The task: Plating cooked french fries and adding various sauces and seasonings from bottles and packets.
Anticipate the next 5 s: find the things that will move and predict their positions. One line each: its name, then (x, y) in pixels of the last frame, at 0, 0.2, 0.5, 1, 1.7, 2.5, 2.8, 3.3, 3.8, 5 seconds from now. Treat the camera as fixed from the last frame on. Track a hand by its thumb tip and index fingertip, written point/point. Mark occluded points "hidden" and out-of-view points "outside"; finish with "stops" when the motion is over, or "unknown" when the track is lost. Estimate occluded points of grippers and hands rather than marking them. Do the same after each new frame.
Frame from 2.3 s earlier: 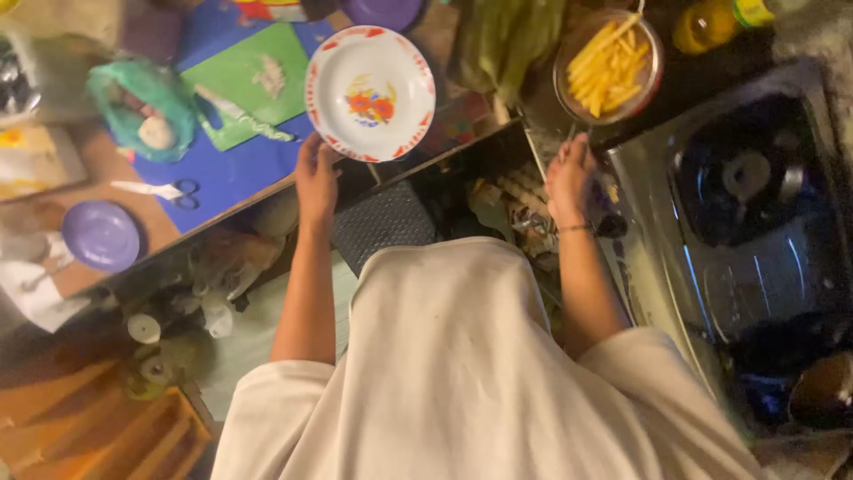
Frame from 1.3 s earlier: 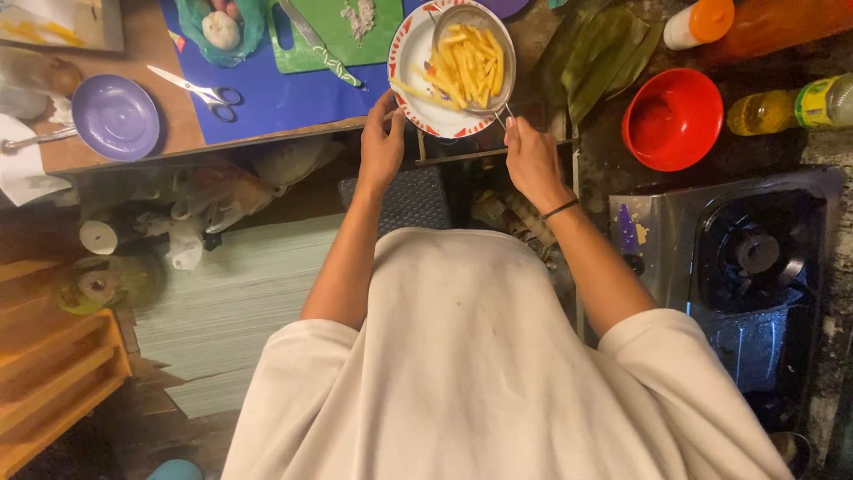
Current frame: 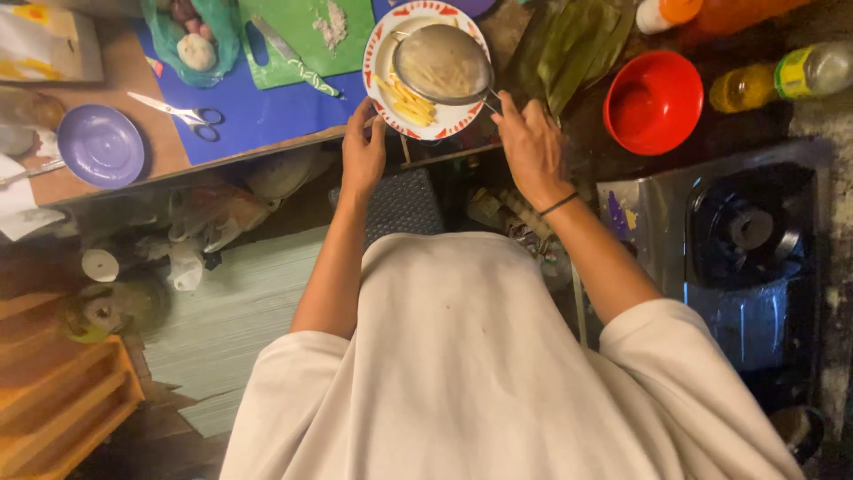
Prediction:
metal mesh strainer: (443, 64) (458, 46) (659, 84) (658, 101) (662, 94) stops
portion of french fries: (421, 83) (426, 74) (426, 74) (426, 74) (426, 74) (426, 74) (426, 74) (428, 70) stops
left hand: (378, 115)/(367, 97) (381, 115)/(372, 95) (385, 116)/(374, 97) (381, 114)/(366, 91) (384, 115)/(366, 90) (378, 97)/(362, 76) (381, 94)/(364, 74) (381, 94)/(365, 75) (389, 94)/(366, 75) (389, 98)/(365, 76)
right hand: (495, 115)/(503, 94) (512, 117)/(514, 97) (617, 157)/(588, 162) (619, 147)/(596, 149) (492, 172)/(491, 168) (487, 43)/(487, 33) (460, 58)/(475, 44) (436, 17)/outside (466, 43)/(468, 30) (441, 77)/(424, 63)

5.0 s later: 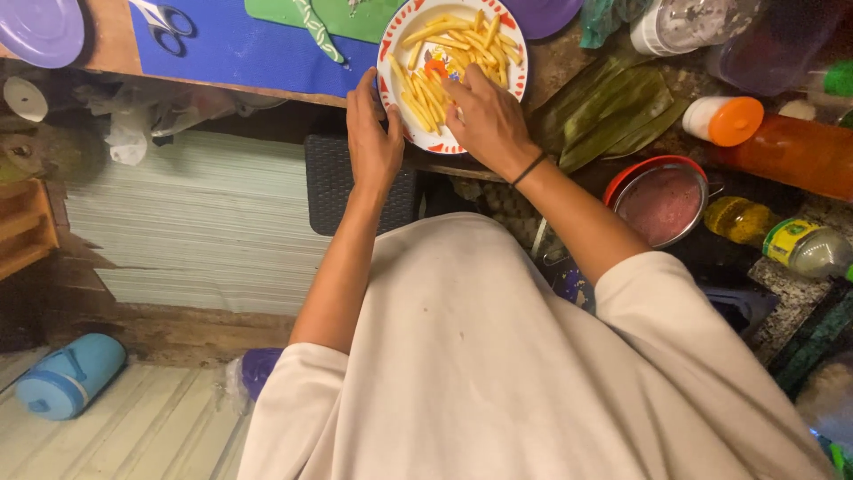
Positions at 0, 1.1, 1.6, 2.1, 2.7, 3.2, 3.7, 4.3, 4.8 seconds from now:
left hand: (390, 107)/(371, 70) (391, 108)/(380, 75) (385, 108)/(370, 76) (388, 112)/(373, 81) (401, 107)/(398, 71) (412, 88)/(447, 67) (425, 63)/(427, 67) (389, 59)/(385, 48) (393, 118)/(390, 102)
right hand: (456, 103)/(444, 81) (507, 83)/(512, 78) (485, 86)/(494, 84) (482, 74)/(487, 65) (476, 87)/(464, 81) (472, 74)/(467, 70) (473, 86)/(474, 79) (487, 90)/(502, 113) (476, 92)/(466, 81)

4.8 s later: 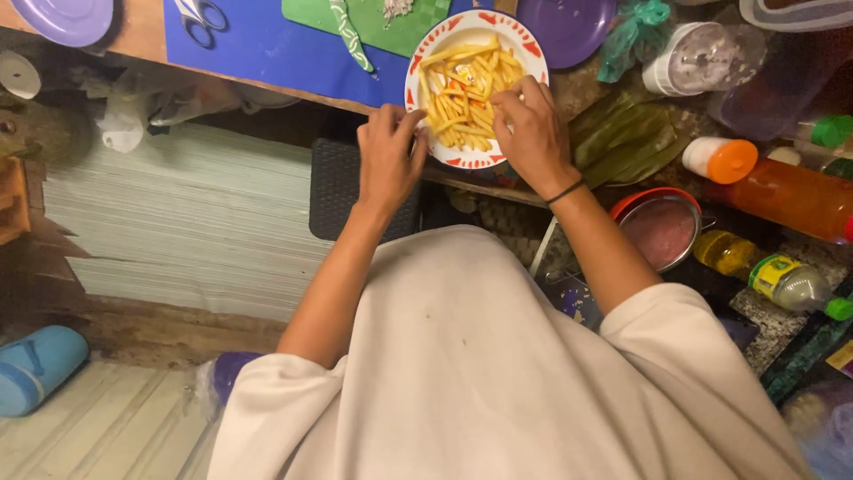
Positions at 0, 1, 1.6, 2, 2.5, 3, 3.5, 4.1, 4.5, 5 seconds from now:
portion of french fries: (467, 96) (467, 99) (480, 86) (484, 88) (486, 88) (483, 91) (468, 92) (467, 92) (473, 94) (479, 89)
left hand: (422, 129)/(422, 114) (430, 112)/(432, 101) (457, 125)/(463, 105) (465, 123)/(473, 101) (455, 116)/(461, 102) (436, 105)/(447, 80) (408, 124)/(415, 100) (414, 134)/(421, 108) (444, 137)/(449, 113) (462, 122)/(465, 101)
right hand: (502, 112)/(494, 101) (487, 64)/(495, 59) (505, 107)/(494, 85) (518, 125)/(503, 113) (510, 127)/(496, 112) (490, 108)/(499, 103) (495, 85)/(499, 93) (496, 106)/(489, 105) (507, 126)/(501, 123) (509, 114)/(495, 98)

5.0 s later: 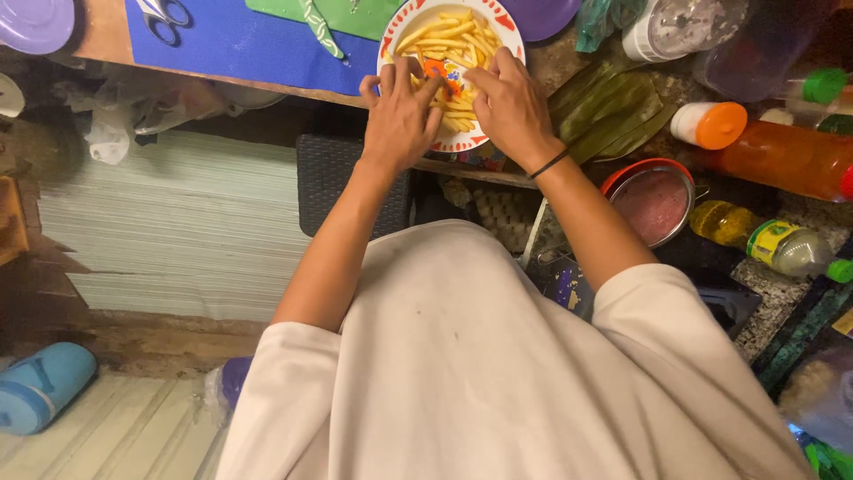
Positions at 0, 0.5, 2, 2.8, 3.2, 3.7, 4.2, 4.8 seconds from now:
left hand: (435, 103)/(437, 81) (434, 77)/(435, 70) (429, 85)/(434, 77) (385, 84)/(395, 55) (424, 91)/(424, 85) (464, 109)/(465, 91) (471, 105)/(477, 85) (429, 92)/(438, 75)
right hand: (484, 91)/(468, 76) (480, 74)/(472, 70) (488, 89)/(469, 73) (512, 96)/(500, 86) (502, 109)/(489, 88) (499, 104)/(490, 93) (509, 98)/(499, 88) (474, 106)/(455, 85)

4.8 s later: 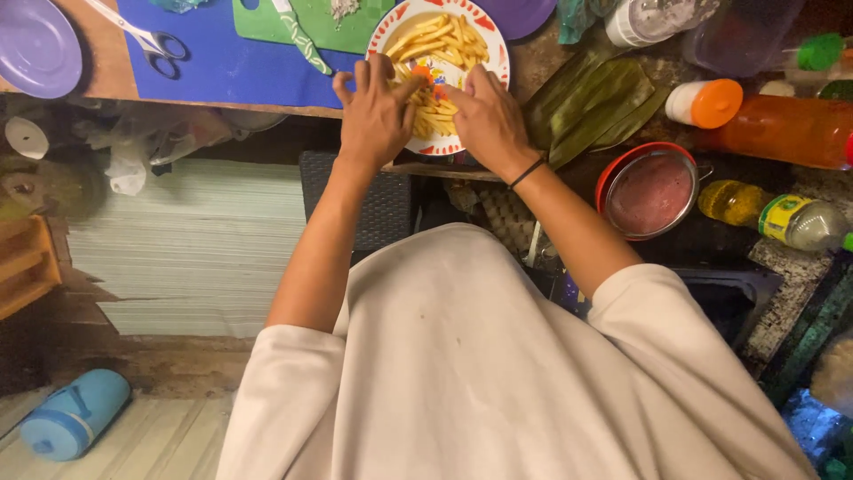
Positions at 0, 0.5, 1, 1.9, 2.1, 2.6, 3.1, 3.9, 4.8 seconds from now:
yellow and red seasoning packet: hidden hidden hidden outside outside outside (427, 62) (510, 100) (493, 55)
left hand: (414, 96)/(422, 79) (416, 100)/(423, 95) (414, 115)/(399, 123) (443, 196)/(458, 183) (427, 194)/(438, 180) (388, 176)/(401, 159) (390, 122)/(366, 66) (476, 107)/(494, 99) (474, 84)/(465, 53)
right hand: (461, 105)/(441, 86) (468, 107)/(445, 99) (465, 111)/(469, 123) (793, 107)/(840, 168) (770, 116)/(834, 163) outside (470, 53)/(479, 73) (526, 129)/(530, 105) (513, 85)/(516, 67)

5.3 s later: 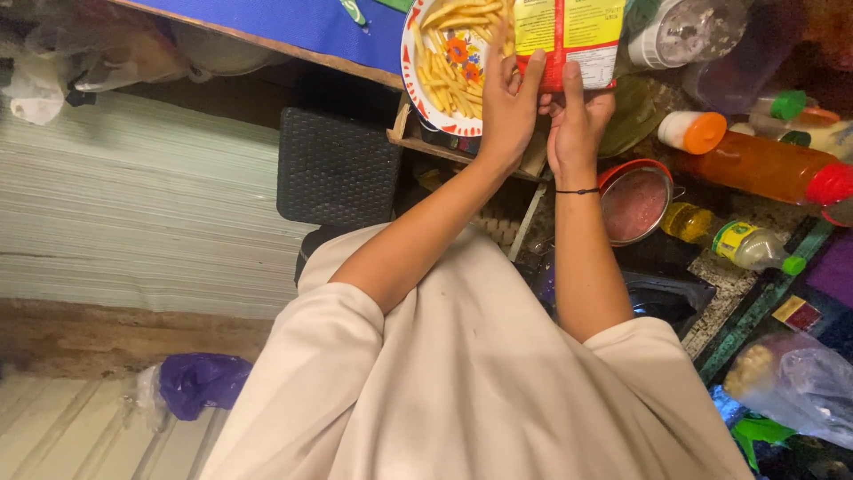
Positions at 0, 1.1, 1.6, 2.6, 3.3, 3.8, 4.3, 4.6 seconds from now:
yellow and red seasoning packet: (568, 29) (568, 24) (572, 20) (571, 30) (595, 39) (600, 48) (595, 74) (585, 92)
left hand: (541, 57)/(507, 15) (543, 52)/(513, 14) (531, 60)/(525, 21) (535, 65)/(536, 33) (549, 70)/(541, 31) (554, 80)/(538, 41) (547, 107)/(526, 66) (545, 122)/(535, 82)
right hand: (569, 65)/(569, 53) (575, 56)/(574, 52) (579, 54)/(581, 45) (578, 63)/(581, 63) (598, 71)/(595, 62) (600, 80)/(598, 68) (593, 102)/(588, 97) (584, 119)/(581, 110)

